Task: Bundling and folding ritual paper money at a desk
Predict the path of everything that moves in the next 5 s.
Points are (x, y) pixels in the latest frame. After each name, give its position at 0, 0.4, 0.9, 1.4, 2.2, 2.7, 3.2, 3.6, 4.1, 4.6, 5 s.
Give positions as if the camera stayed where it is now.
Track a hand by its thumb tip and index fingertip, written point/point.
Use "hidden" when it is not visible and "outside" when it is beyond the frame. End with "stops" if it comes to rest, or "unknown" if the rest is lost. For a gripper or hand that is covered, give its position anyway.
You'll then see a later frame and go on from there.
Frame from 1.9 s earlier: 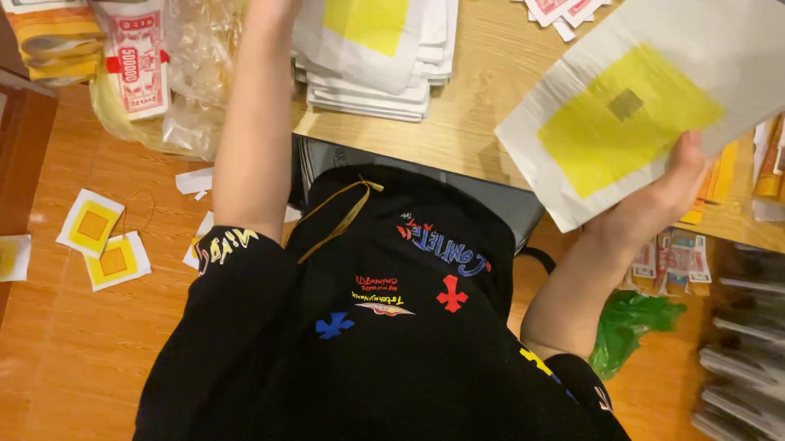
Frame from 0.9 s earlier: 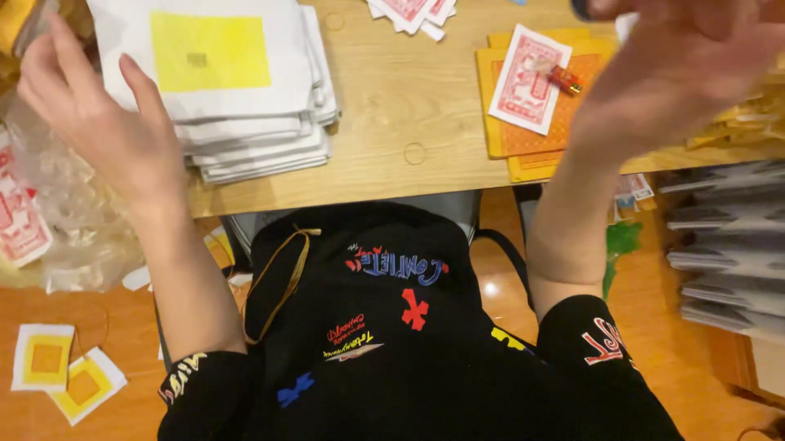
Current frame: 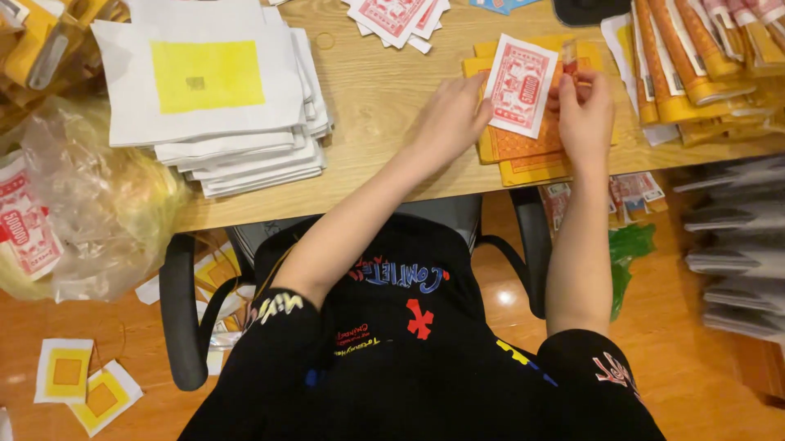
stack of red-printed ritual banknotes: (520, 85) (519, 81) (447, 94) (367, 120) (360, 165) (369, 150) (360, 147) (370, 143) (361, 141) (362, 167) (368, 146)
small red lighter: (569, 64) (575, 58) (468, 74) (404, 105) hidden hidden (373, 142) (371, 146) (376, 148) (381, 151) (385, 153)
left hand: (486, 103)/(485, 75) (500, 100)/(497, 71) (435, 64)/(455, 72) (340, 91)/(394, 80) (343, 133)/(389, 118) (340, 112)/(388, 88) (344, 107)/(392, 94) (359, 97)/(401, 84) (325, 95)/(377, 80) (356, 131)/(400, 110) (324, 102)/(395, 105)
right hand: (568, 77)/(573, 75) (570, 69)/(568, 76) (465, 80)/(463, 59) (399, 116)/(391, 100) (375, 193)/(355, 180) (380, 180)/(369, 168) (370, 159)/(365, 131) (381, 144)/(367, 128) (371, 154)/(360, 139) (373, 188)/(356, 180) (379, 173)/(376, 156)

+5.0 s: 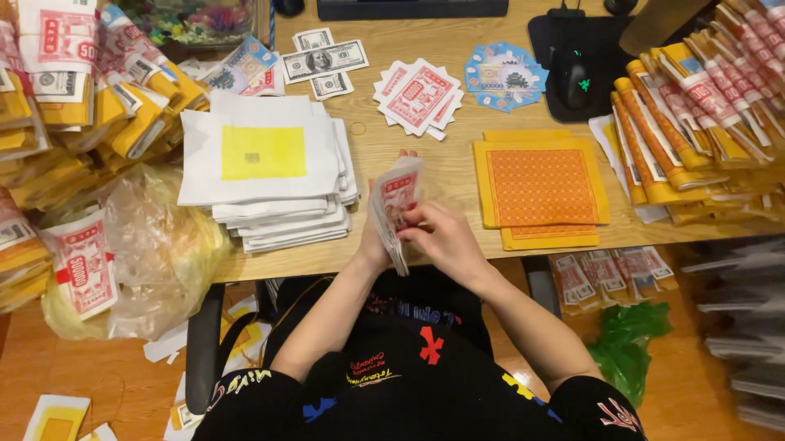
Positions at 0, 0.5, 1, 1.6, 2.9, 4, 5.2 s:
stack of red-printed ritual banknotes: (394, 211) (393, 213) (398, 187) (390, 220) (381, 228) (388, 225) (392, 221)
small red lighter: (411, 216) (414, 201) (418, 186) (474, 163) (451, 167) (443, 160) (401, 209)
black computer mouse with green logo: (573, 77) (573, 77) (573, 77) (571, 61) (588, 54) stops
left hand: (362, 172)/(421, 177) (383, 184)/(423, 176) (376, 161)/(420, 157) (388, 184)/(419, 180) (366, 197)/(410, 183) (375, 191)/(418, 178) (373, 172)/(411, 164)
right hand: (405, 232)/(404, 218) (406, 222)/(393, 216) (412, 190)/(408, 167) (557, 67)/(589, 38) (459, 141)/(453, 134) (447, 149)/(430, 137) (402, 228)/(389, 220)

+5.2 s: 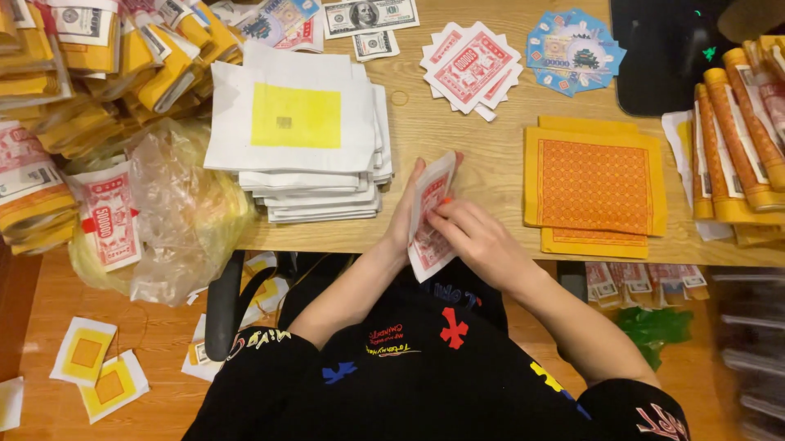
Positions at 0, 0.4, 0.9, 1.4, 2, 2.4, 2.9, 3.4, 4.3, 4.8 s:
stack of red-printed ritual banknotes: (430, 216) (419, 203) (410, 204) (427, 199) (419, 188) (420, 187) (421, 169) (409, 195) (425, 177) (418, 189)
small red lighter: (443, 205) (432, 222) (420, 221) (418, 212) (416, 200) (414, 191) (423, 193) (422, 196) (421, 200) hidden
left hand: (415, 158)/(456, 151) (402, 154)/(448, 139) (386, 155)/(425, 129) (381, 163)/(407, 113) (397, 153)/(412, 107) (402, 154)/(432, 154) (375, 157)/(406, 105) (406, 158)/(436, 129) (377, 160)/(401, 115) (372, 166)/(400, 116)
right hand: (442, 227)/(429, 217) (434, 226)/(428, 204) (420, 223)/(422, 207) (435, 214)/(427, 194) (421, 208)/(423, 192) (413, 202)/(410, 183) (420, 201)/(422, 186) (420, 224)/(406, 215) (423, 212)/(424, 197) (420, 218)/(411, 207)

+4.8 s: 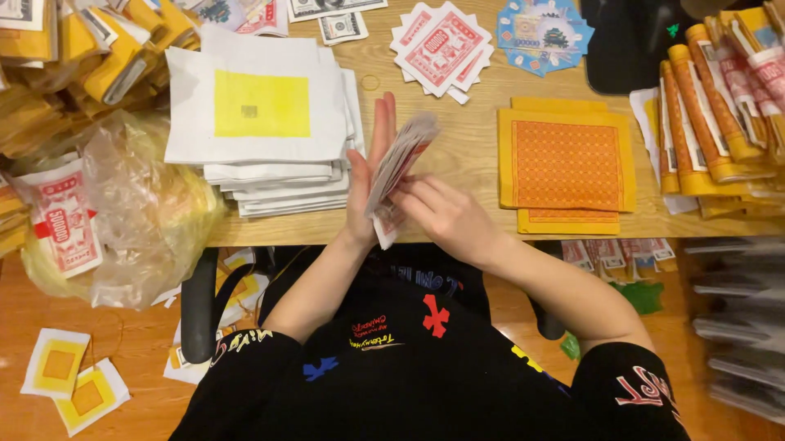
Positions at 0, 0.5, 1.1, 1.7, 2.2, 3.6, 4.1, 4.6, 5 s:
stack of red-printed ritual banknotes: (397, 175) (398, 165) (403, 161) (432, 131) (408, 127) (465, 143) stops
small red lighter: hidden hidden (399, 188) (432, 146) (530, 137) (530, 155) stops
left hand: (349, 152)/(376, 101) (358, 145)/(400, 121) (355, 156)/(377, 94) (386, 155)/(412, 162) (389, 142)/(386, 139) (391, 137)/(394, 121) stops
right hand: (400, 205)/(391, 194) (411, 188)/(395, 182) (400, 200)/(402, 188) (419, 162)/(439, 138) (523, 140)/(539, 120) (481, 148)/(478, 129) (475, 151)/(478, 130) (479, 150)/(478, 132) (482, 150)/(479, 132)

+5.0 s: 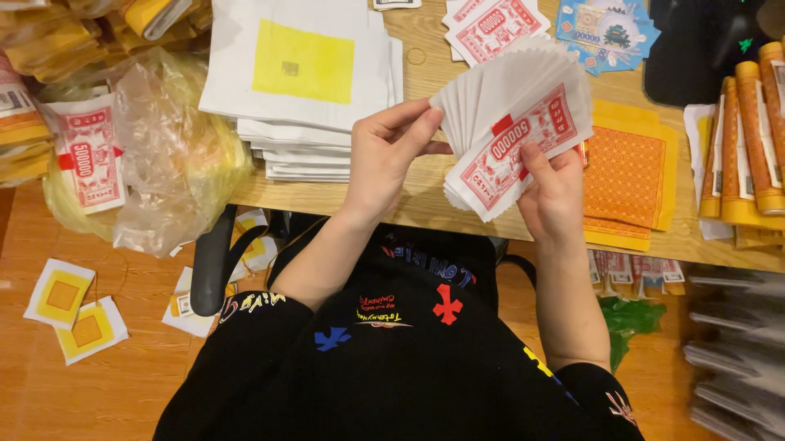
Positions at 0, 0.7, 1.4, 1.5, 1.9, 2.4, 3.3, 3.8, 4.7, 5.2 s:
stack of red-printed ritual banknotes: (515, 132) (516, 133) (515, 135) (515, 135) (512, 136) (513, 135) (511, 137) (510, 137) (510, 195) (458, 171)
left hand: (438, 113)/(442, 98) (432, 111)/(434, 103) (433, 110)/(438, 100) (434, 108)/(443, 95) (453, 124)/(438, 84) (446, 121)/(442, 93) (436, 118)/(440, 104) (451, 115)/(431, 80) (483, 213)/(501, 203) (440, 166)/(452, 150)
right hand: (529, 140)/(528, 120) (528, 141)/(526, 121) (527, 144)/(526, 122) (527, 143)/(526, 122) (521, 148)/(520, 127) (525, 145)/(523, 124) (521, 150)/(520, 127) (519, 150)/(516, 128) (504, 179)/(515, 105) (522, 103)/(526, 87)

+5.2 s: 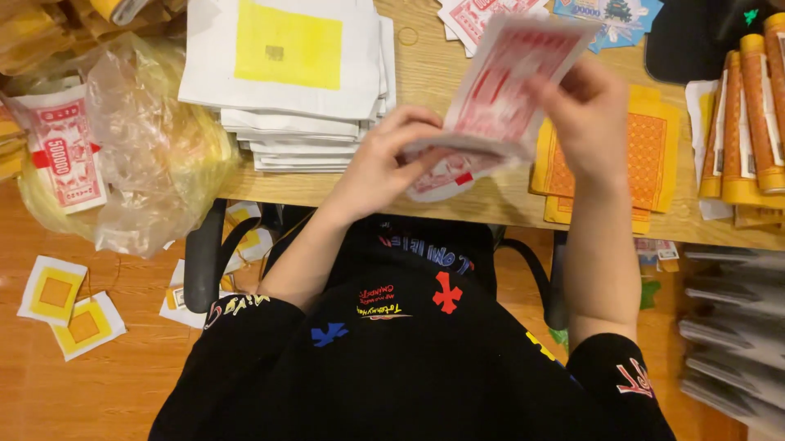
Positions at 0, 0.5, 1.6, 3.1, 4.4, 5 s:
stack of red-printed ritual banknotes: (456, 162) (421, 113) (546, 111) (541, 110) (535, 112) (513, 131)
small batch of red-printed ritual banknotes: (515, 80) (490, 16) stops
left hand: (438, 156)/(449, 139) (403, 120)/(401, 115) (463, 95)/(469, 88) (470, 99)/(483, 82) (485, 105)/(479, 83) (495, 168)/(508, 142)

